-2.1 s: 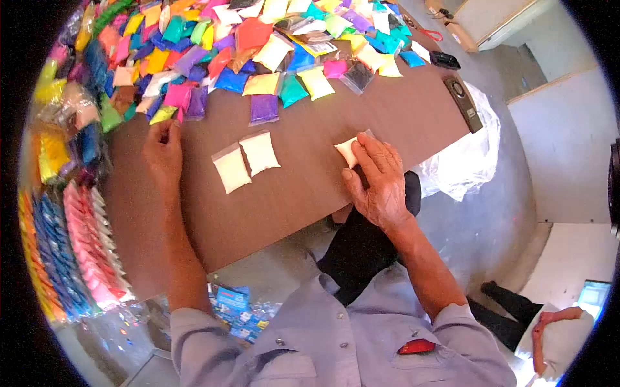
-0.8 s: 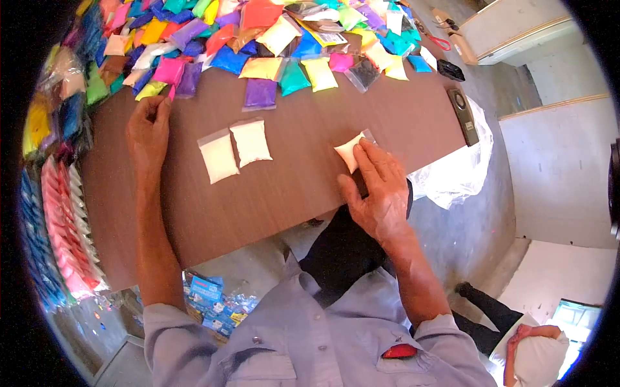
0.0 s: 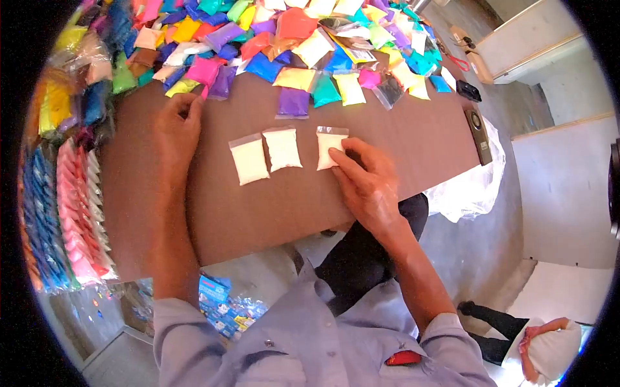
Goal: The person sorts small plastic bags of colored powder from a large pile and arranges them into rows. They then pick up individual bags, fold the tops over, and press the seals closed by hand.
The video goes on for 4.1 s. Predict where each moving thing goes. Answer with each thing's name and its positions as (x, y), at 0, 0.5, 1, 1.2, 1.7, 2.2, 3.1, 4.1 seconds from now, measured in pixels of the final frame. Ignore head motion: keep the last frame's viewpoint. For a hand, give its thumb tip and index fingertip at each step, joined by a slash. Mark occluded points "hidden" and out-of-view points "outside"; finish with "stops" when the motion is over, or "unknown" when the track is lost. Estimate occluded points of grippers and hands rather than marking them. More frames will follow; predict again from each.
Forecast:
peach powder bag: (331, 148) (314, 142) stops
peach powder bag: (449, 78) (449, 78) (449, 78) (449, 78) (448, 75) (456, 81) (435, 179) (391, 205)
thin pink plastic stick: (203, 95) (204, 94) (198, 99) (196, 100) (192, 109) (185, 104) (191, 150) (189, 153)
left hand: (199, 98)/(196, 97) (200, 98)/(196, 98) (195, 100)/(192, 101) (196, 100)/(194, 101) (193, 101)/(191, 104) (193, 99)/(192, 103) (215, 156)/(204, 152) (403, 200)/(392, 202)
right hand: (343, 170)/(338, 153) (331, 160)/(323, 145) (346, 156)/(344, 137) (414, 130)/(416, 119) (449, 74)/(453, 69) (469, 80)/(468, 80) (461, 193)/(451, 185) (409, 202)/(404, 194)

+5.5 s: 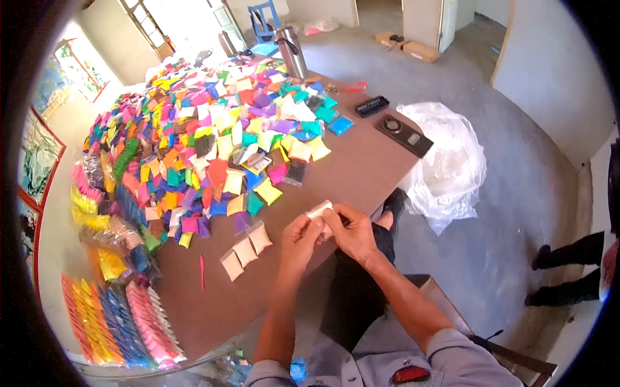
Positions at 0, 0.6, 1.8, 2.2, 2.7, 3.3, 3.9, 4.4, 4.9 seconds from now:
peach powder bag: (321, 216) (333, 199) (336, 199) (333, 203) (334, 208) (336, 211) (338, 210) (341, 209) (336, 207)
left hand: (317, 219)/(323, 224) (334, 205)/(334, 209) (336, 208)/(337, 210) (331, 204)/(331, 210) (329, 202)/(328, 213) (330, 203)/(330, 213) stops
right hand: (328, 213)/(326, 212) (344, 190)/(338, 195) (345, 194)/(338, 201) (340, 198)/(332, 205) (339, 200)/(334, 201) (342, 201)/(339, 202) stops

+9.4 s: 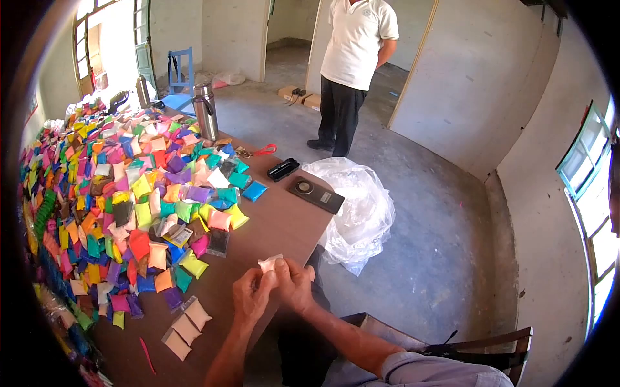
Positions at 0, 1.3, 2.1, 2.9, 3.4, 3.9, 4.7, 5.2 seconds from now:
peach powder bag: (270, 267) (269, 265) (267, 276) (266, 295) (268, 330) (271, 331) (273, 314) (272, 318)
left hand: (268, 271)/(266, 276) (269, 275)/(265, 279) (264, 273)/(263, 282) (258, 288)/(259, 297) (257, 324)/(260, 327) (268, 328)/(270, 327) (281, 320)/(283, 321) (271, 318)/(274, 323)
right hand: (278, 263)/(272, 265) (277, 261)/(270, 265) (274, 266)/(269, 266) (273, 281)/(268, 281) (269, 313)/(267, 312) (275, 318)/(274, 320) (281, 300)/(276, 309) (275, 303)/(272, 309)

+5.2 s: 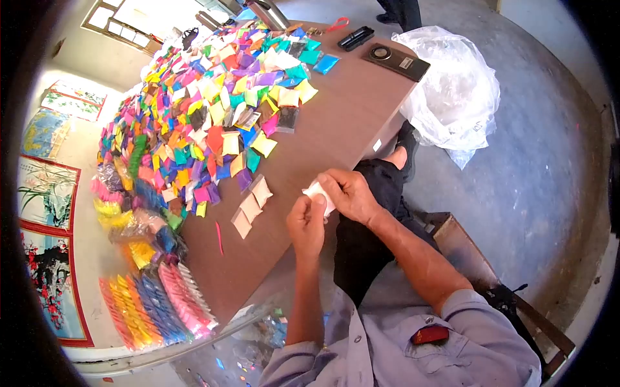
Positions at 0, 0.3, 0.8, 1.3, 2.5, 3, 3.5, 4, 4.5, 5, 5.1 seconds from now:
left hand: (318, 197)/(324, 203) (317, 194)/(322, 202) (312, 193)/(319, 196) (314, 195)/(322, 197) (315, 196)/(320, 200) (306, 196)/(311, 198) (311, 197)/(315, 200) (315, 197)/(319, 199) (312, 196)/(317, 203) stops

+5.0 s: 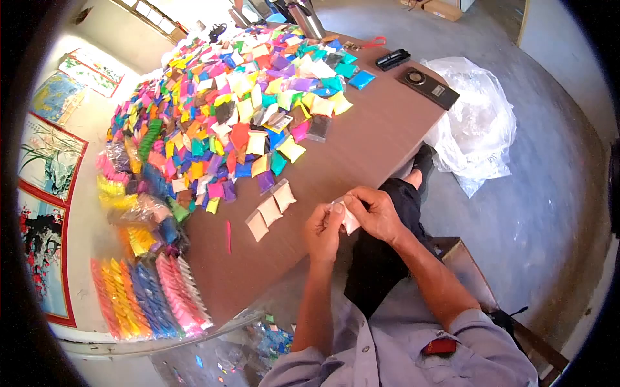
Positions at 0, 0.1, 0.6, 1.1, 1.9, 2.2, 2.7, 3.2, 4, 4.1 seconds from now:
peach powder bag: (347, 215) (347, 215) (346, 189) (353, 154) (348, 150) (351, 153) stops
left hand: (338, 207)/(342, 211) (338, 206)/(342, 210) (337, 180)/(342, 184) (350, 157)/(351, 159) (350, 159)/(351, 156) (349, 155)/(351, 155) (347, 155)/(348, 163) (344, 153)/(347, 162) (349, 157)/(350, 159) (348, 157)/(349, 159)
right hand: (348, 201)/(347, 201) (349, 200)/(347, 200) (352, 176)/(350, 176) (357, 143)/(355, 149) (354, 140)/(352, 149) (359, 144)/(357, 149) (357, 152)/(356, 154) (356, 149)/(356, 152) stops

